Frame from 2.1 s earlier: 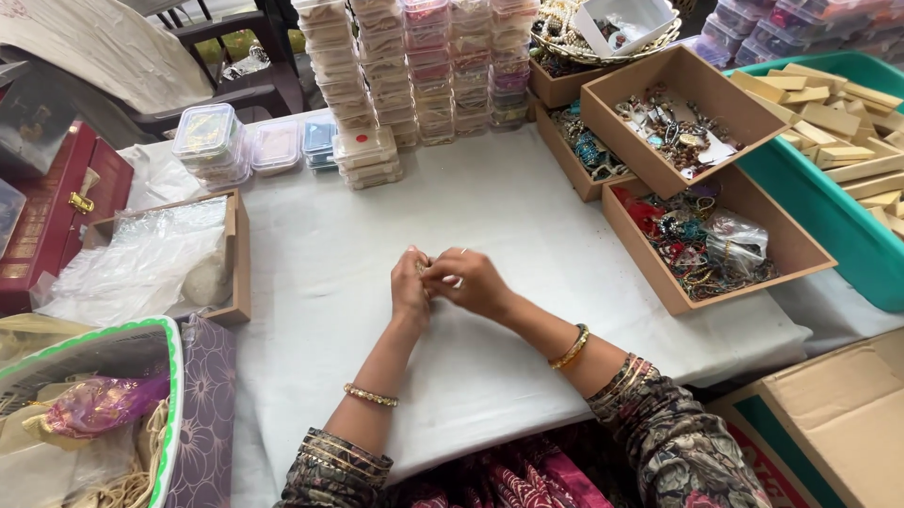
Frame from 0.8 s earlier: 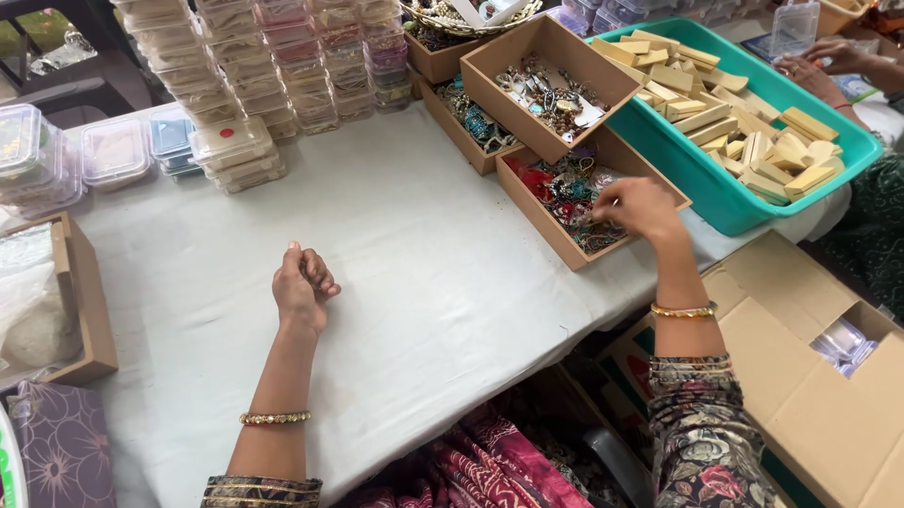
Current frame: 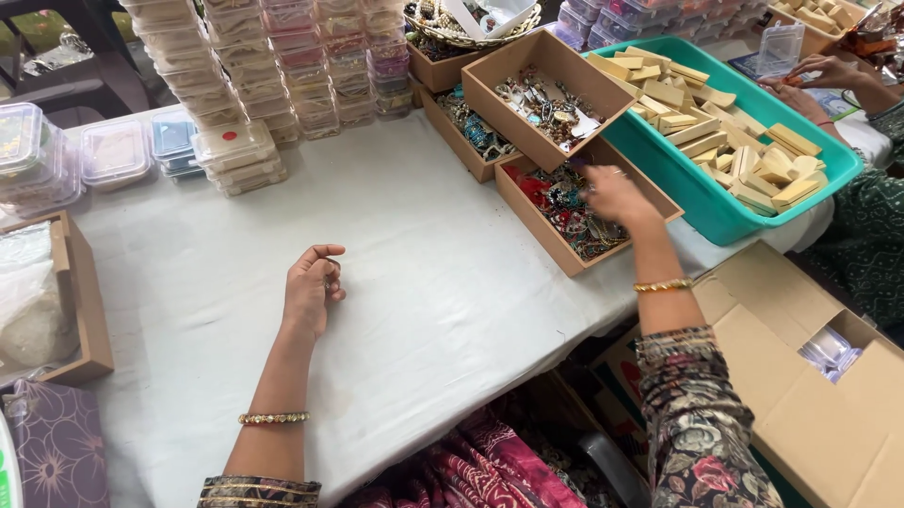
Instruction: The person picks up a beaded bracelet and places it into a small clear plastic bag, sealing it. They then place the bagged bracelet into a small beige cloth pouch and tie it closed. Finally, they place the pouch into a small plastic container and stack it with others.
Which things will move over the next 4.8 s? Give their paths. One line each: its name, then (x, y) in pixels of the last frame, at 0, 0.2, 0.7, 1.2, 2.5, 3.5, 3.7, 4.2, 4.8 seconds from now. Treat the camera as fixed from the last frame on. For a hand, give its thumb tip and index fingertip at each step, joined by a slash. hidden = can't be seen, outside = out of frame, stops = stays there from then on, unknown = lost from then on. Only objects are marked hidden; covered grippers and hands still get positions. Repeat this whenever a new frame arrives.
beaded bracelet: hidden hidden hidden (591, 147) (323, 262) hidden hidden (306, 305) (301, 318)
left hand: (330, 269)/(341, 253) (326, 268)/(337, 253) (330, 268)/(344, 254) (332, 258)/(343, 244) (331, 264)/(337, 240) (305, 245)/(312, 230) (307, 250)/(302, 213) (277, 241)/(257, 220) (293, 259)/(298, 249)
right hand: (581, 194)/(576, 169) (569, 215)/(548, 203) (574, 187)/(563, 172) (601, 137)/(601, 134) (323, 255)/(299, 249) (321, 238)/(291, 242) (317, 238)/(285, 241) (301, 260)/(270, 265) (292, 280)/(266, 289)

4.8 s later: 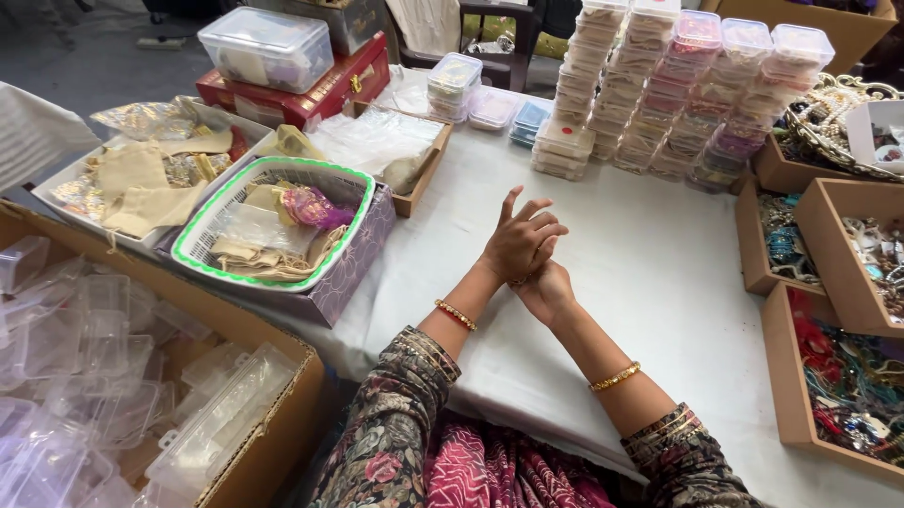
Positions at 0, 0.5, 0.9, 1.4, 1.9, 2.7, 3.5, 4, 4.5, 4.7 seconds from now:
beaded bracelet: (520, 281) (536, 270) (545, 252) (549, 252) (602, 244) (560, 259) (559, 262) (549, 253) stops
small clear plastic bag: hidden hidden (381, 130) (418, 91) (540, 216) (505, 240) (507, 249) (544, 250) (551, 243) (556, 241)
left hand: (555, 234)/(561, 232) (444, 138)/(453, 130) (391, 152)/(396, 137) (414, 102)/(410, 103) (543, 252)/(551, 246) (543, 239)/(538, 246) (554, 246)/(553, 249) (547, 226)/(548, 239) (535, 211)/(540, 221) (523, 200)/(552, 204)
right hand: (536, 252)/(515, 245) (535, 244)/(526, 242) (538, 245)/(531, 244) (537, 246)/(529, 247) (592, 233)/(585, 228) (555, 249)/(553, 246) (551, 266)/(545, 256) (561, 245)/(566, 228) (571, 252)/(592, 207) (589, 231)/(593, 231)

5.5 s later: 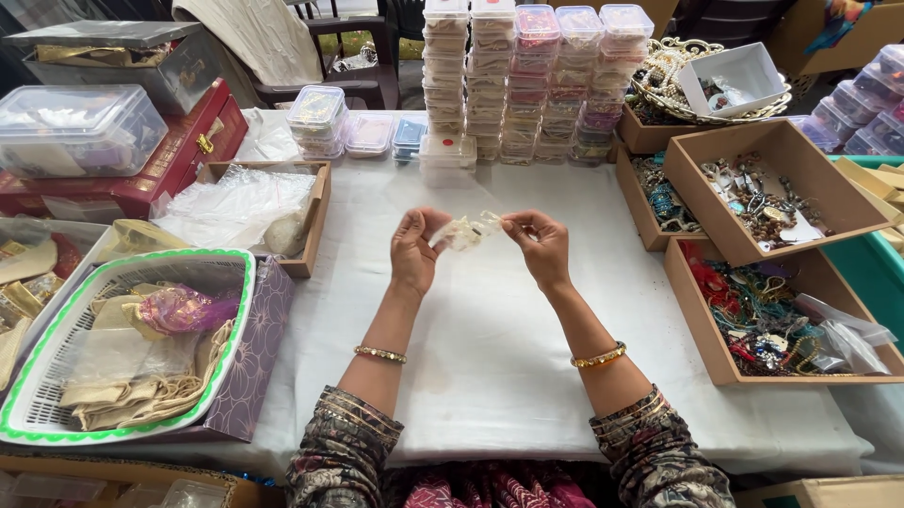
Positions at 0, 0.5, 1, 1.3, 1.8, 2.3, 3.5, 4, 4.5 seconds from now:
beaded bracelet: (468, 234) (492, 241) (481, 259) (480, 258) (472, 261) (461, 265) (459, 264) (464, 273) (474, 264)
small clear plastic bag: (460, 212) (475, 223) (478, 220) (471, 219) (473, 234) (459, 219) (462, 253) (469, 244) (476, 236)
left hand: (417, 211)/(429, 210) (443, 226)/(452, 229) (475, 240)/(474, 233) (492, 253)/(484, 224) (461, 237)/(459, 223) (459, 229)/(455, 227) (455, 228)/(449, 230) (464, 229)/(447, 232) (467, 243)/(471, 236)
right hand: (501, 224)/(501, 222) (508, 219)/(510, 211) (501, 231)/(504, 229) (499, 233)/(504, 231) (500, 238)/(505, 232) (499, 238)/(516, 215) (470, 261)/(469, 245) (487, 240)/(497, 234) (490, 247)/(489, 233)

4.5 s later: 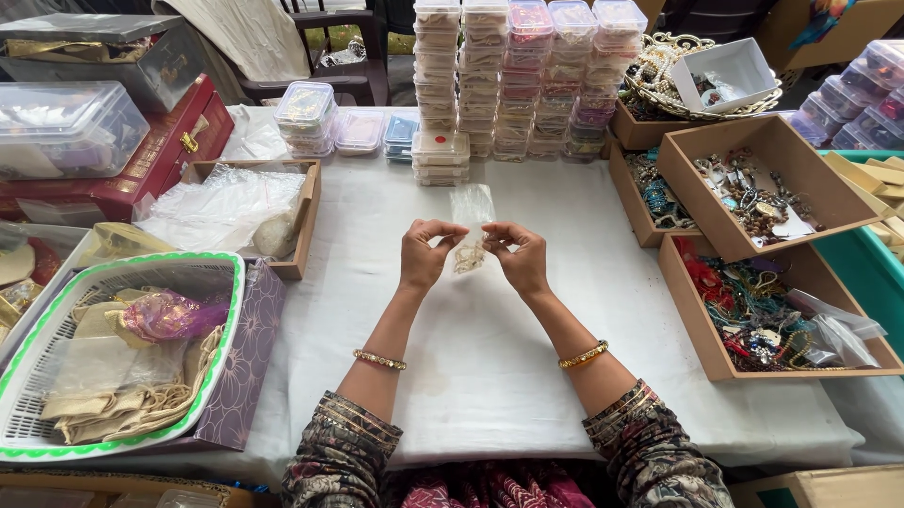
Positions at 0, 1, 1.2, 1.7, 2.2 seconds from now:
small clear plastic bag: (470, 230) (472, 236) (466, 246) (475, 249) (478, 254)

